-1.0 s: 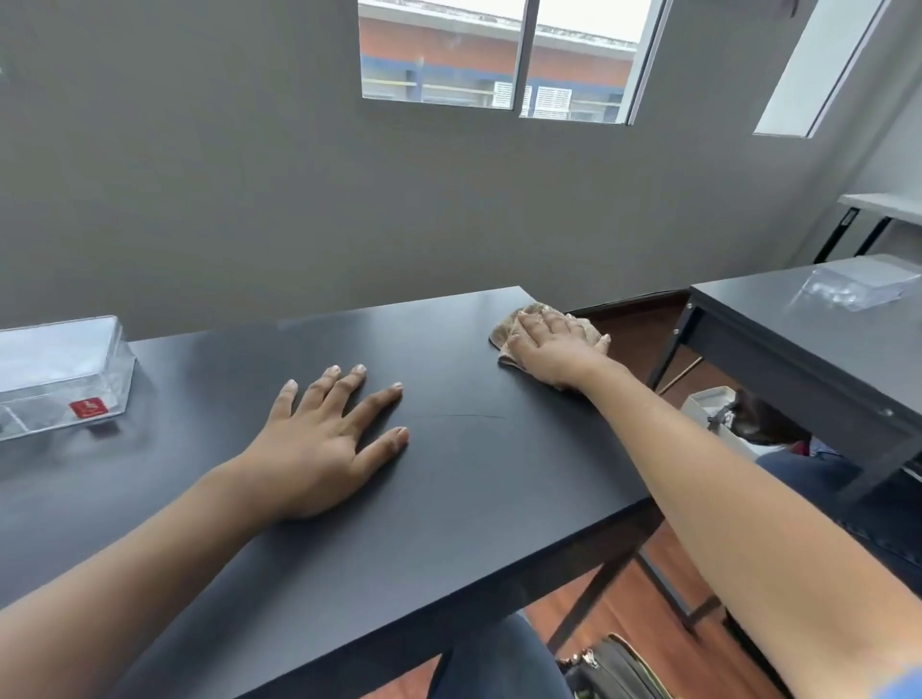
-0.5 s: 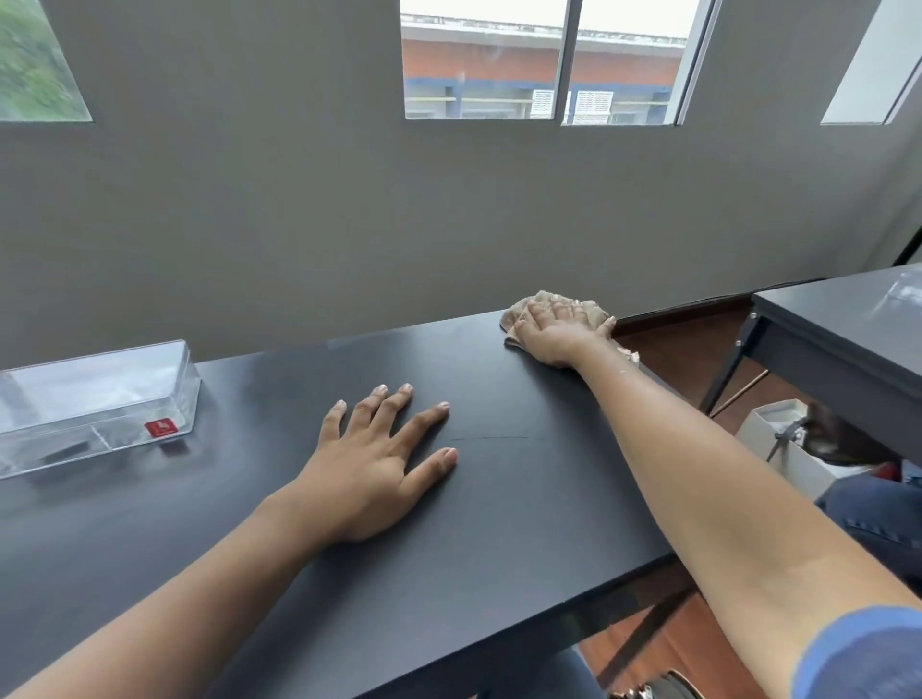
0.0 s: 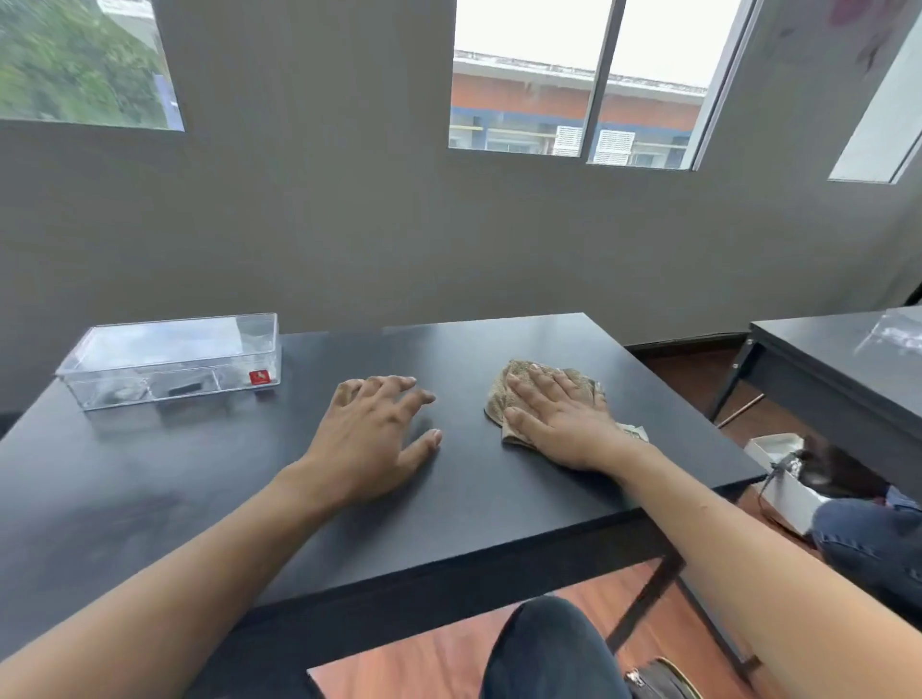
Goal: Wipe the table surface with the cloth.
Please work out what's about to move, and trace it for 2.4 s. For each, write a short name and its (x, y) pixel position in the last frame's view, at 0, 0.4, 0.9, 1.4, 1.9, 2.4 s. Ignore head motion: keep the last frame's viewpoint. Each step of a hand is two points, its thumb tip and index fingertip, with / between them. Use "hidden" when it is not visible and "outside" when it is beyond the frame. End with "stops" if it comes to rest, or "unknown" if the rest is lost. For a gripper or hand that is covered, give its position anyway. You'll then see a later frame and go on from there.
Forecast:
beige cloth: (547, 404) (437, 406) (400, 485) (456, 462) (666, 426) (638, 439)
left hand: (438, 431)/(431, 396) (273, 481)/(271, 451) (362, 439)/(334, 441) (428, 384)/(416, 388) (642, 435)/(596, 384) (630, 453)/(610, 426)
right hand: (512, 409)/(514, 376) (395, 412)/(404, 375) (399, 455)/(410, 397) (485, 410)/(506, 411) (659, 362)/(660, 352) (629, 409)/(627, 384)

